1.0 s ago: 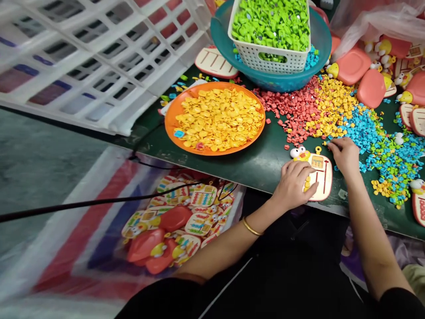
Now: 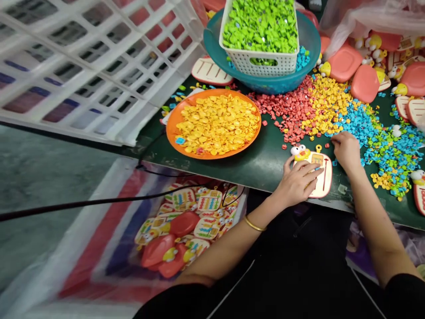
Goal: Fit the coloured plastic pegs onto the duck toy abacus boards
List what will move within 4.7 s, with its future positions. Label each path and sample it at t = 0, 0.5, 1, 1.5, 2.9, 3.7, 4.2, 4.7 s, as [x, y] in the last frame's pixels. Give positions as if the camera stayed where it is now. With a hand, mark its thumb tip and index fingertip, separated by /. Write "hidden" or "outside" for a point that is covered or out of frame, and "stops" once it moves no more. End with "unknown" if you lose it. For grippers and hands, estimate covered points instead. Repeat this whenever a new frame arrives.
left hand: [316, 181]/[324, 173] [319, 186]/[315, 178] [318, 185]/[328, 172] [319, 185]/[321, 171] [320, 188]/[319, 178] [321, 187]/[324, 170] [322, 184]/[317, 175] [324, 183]/[328, 170]
right hand: [335, 143]/[328, 142] [327, 159]/[321, 158] [334, 164]/[327, 163] [328, 160]/[320, 157] [327, 162]/[321, 157] [330, 157]/[326, 153] [325, 171]/[316, 168] [360, 155]/[364, 147]

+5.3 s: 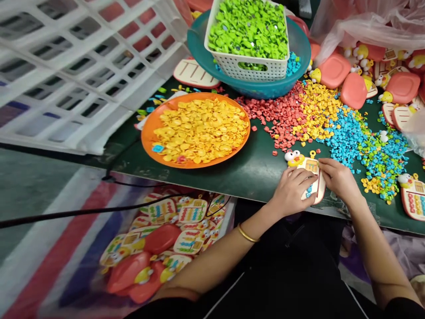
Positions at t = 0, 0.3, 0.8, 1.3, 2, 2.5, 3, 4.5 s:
left hand: [317, 193]/[321, 180] [316, 192]/[317, 181] [350, 170]/[360, 157] [327, 181]/[326, 168] [324, 199]/[326, 180] [324, 198]/[322, 167] [325, 201]/[325, 167] [330, 187]/[325, 199]
right hand: [323, 169]/[313, 167] [334, 178]/[324, 174] [372, 158]/[365, 155] [345, 168]/[343, 165] [362, 165]/[356, 163] [319, 167]/[314, 166] [340, 163]/[336, 159] [327, 195]/[326, 190]

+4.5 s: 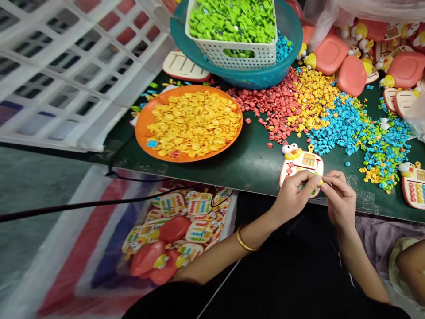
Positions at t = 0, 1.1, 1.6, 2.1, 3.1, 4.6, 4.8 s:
duck toy abacus board: [302, 173] [297, 186] [181, 257] stops
duck toy abacus board: [352, 76] [352, 76] [353, 72] [279, 179] [299, 185] [301, 184] [305, 183]
left hand: [322, 178]/[319, 190] [288, 177]/[265, 147] [227, 216]/[231, 208] [276, 174]/[259, 154] [300, 195]/[292, 166] [304, 193]/[297, 189] [304, 194]/[303, 181]
right hand: [321, 186]/[320, 181] [310, 176]/[307, 173] [347, 63]/[354, 69] [304, 159]/[302, 158] [311, 177]/[304, 178] [306, 174]/[296, 173] [308, 131]/[304, 132]

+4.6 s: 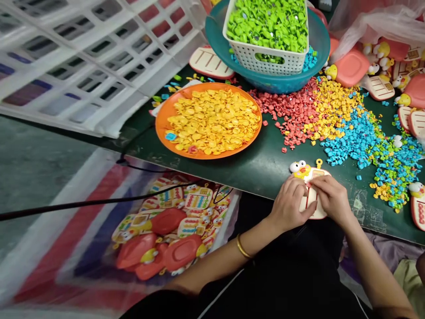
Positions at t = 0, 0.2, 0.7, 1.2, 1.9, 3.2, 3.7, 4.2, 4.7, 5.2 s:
duck toy abacus board: [313, 192] [317, 194] [322, 194] [315, 191] [314, 200] [318, 193] [320, 199] [318, 189] [326, 190] [319, 188]
left hand: [316, 203]/[309, 197] [315, 203]/[315, 190] [311, 200]/[311, 188] [309, 196]/[307, 187] [313, 195]/[312, 184] [311, 190]/[309, 185] [313, 190]/[311, 185] [313, 192]/[315, 180] [314, 192]/[316, 182] [310, 192]/[322, 184]
right hand: [320, 183]/[310, 181] [324, 140]/[319, 140] [329, 165]/[329, 169] [327, 188]/[316, 186] [297, 151]/[292, 152] [327, 174]/[325, 174] [307, 156]/[302, 153] [334, 170]/[333, 172] [325, 132]/[322, 135] [324, 143]/[319, 140]

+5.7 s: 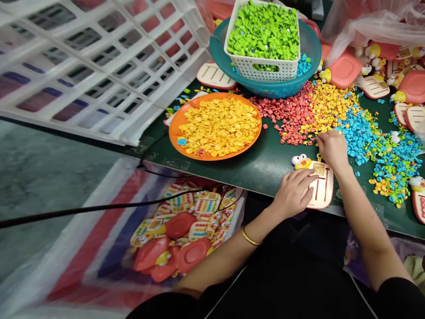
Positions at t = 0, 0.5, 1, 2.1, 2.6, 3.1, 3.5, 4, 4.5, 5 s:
left hand: [312, 188]/[319, 177] [317, 192]/[318, 176] [316, 193]/[317, 171] [319, 192]/[325, 174] [319, 190]/[322, 176] [316, 190]/[316, 190] [317, 190]/[320, 179] [322, 192]/[314, 186] [321, 192]/[318, 179] [321, 190]/[315, 181]
right hand: [315, 138]/[314, 141] [329, 167]/[326, 166] [306, 145]/[301, 144] [324, 143]/[321, 142] [333, 172]/[327, 168] [324, 182]/[315, 178] [327, 145]/[323, 147] [326, 182]/[317, 180] [337, 162]/[334, 165] [333, 175]/[326, 172]

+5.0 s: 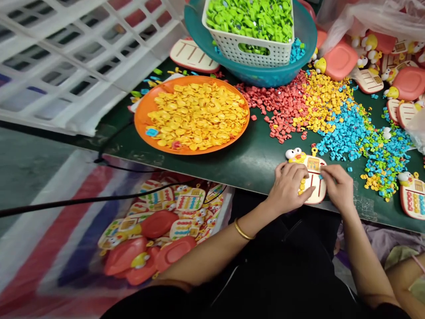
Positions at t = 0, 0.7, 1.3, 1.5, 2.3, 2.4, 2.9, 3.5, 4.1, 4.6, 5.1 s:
left hand: [315, 189]/[309, 179] [316, 190]/[321, 184] [318, 191]/[323, 177] [318, 191]/[321, 177] [320, 194]/[324, 181] [319, 193]/[323, 180] [321, 192]/[325, 171] [321, 194]/[317, 176] [320, 194]/[318, 176] [321, 196]/[326, 178] [324, 197]/[328, 173]
right hand: [327, 173]/[320, 170] [323, 167]/[321, 169] [325, 151]/[324, 150] [321, 154]/[319, 157] [345, 167]/[342, 167] [335, 165]/[331, 165] [338, 171]/[331, 167] [322, 166]/[317, 166] [324, 162]/[319, 160] [357, 157]/[353, 156] [360, 153]/[353, 152]

